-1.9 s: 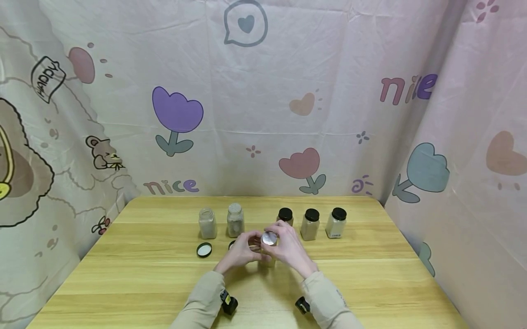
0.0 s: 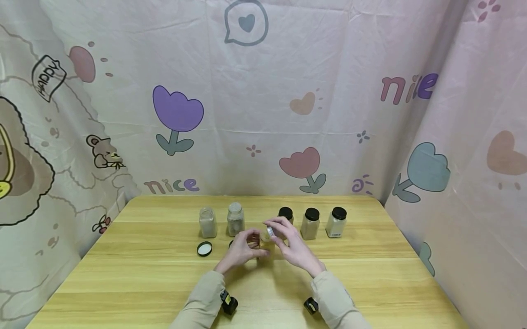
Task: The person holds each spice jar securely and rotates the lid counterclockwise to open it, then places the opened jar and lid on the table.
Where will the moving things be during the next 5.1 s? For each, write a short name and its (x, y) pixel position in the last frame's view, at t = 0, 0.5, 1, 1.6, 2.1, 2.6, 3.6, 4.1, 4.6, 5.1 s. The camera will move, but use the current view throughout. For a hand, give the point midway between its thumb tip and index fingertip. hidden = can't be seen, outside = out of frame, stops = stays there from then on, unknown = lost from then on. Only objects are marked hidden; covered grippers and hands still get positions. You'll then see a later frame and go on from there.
jar of yellow spice: (265, 249) (263, 239) (260, 228) (260, 221) stops
silver jar lid: (270, 232) (275, 229) (273, 236) (270, 242) (269, 243) (264, 245) (258, 245) stops
left hand: (262, 248) (258, 236) (253, 225) (251, 220) (244, 225) (239, 229) stops
right hand: (261, 233) (266, 230) (265, 238) (263, 244) (262, 245) (258, 248) (253, 249) (254, 231) (278, 206) (278, 215)

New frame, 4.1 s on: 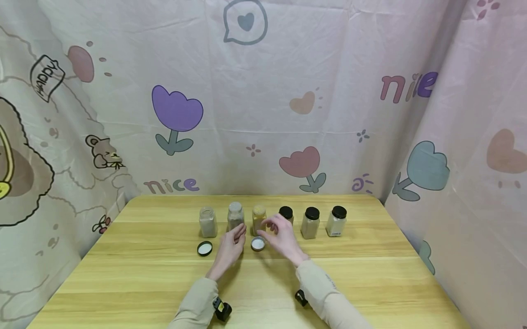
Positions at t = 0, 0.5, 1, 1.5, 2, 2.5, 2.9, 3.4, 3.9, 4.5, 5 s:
jar of reddish-brown spice: (286, 221) (286, 221) (284, 222) (284, 223) (284, 232) (280, 244) (274, 252) stops
black jar lid: (286, 211) (286, 211) (285, 212) (285, 213) (286, 222) (282, 233) (276, 240) stops
left hand: (238, 232) (238, 230) (238, 231) (239, 232) (247, 231) (264, 232) (271, 238) (272, 242) stops
right hand: (254, 230) (278, 206) (278, 215) (280, 220) (279, 230) (274, 243) (269, 251) stops

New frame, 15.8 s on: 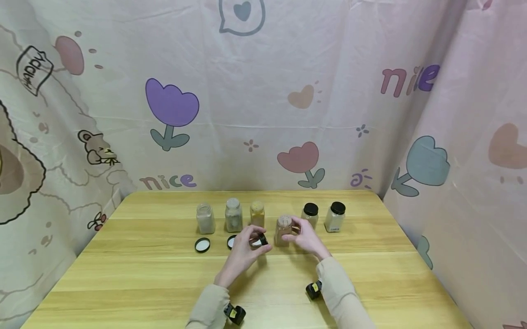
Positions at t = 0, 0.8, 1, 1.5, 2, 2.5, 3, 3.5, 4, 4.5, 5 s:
jar of reddish-brown spice: (283, 231) (281, 217) stops
black jar lid: (263, 239) (269, 245) (271, 245) (277, 239) stops
black-lidded jar of beige spice: (310, 217) (310, 217) (310, 217) (310, 217) (310, 217) (310, 217) (309, 219) (309, 220) (308, 229) (303, 241) (284, 248)
left hand: (263, 242) (267, 248) (268, 247) (273, 240) (273, 238) (266, 238) (253, 232) stops
right hand: (277, 231) (279, 214) (283, 214) (290, 224) (311, 217) (312, 213) (309, 217) (307, 219) (306, 229) (299, 241) (279, 249)

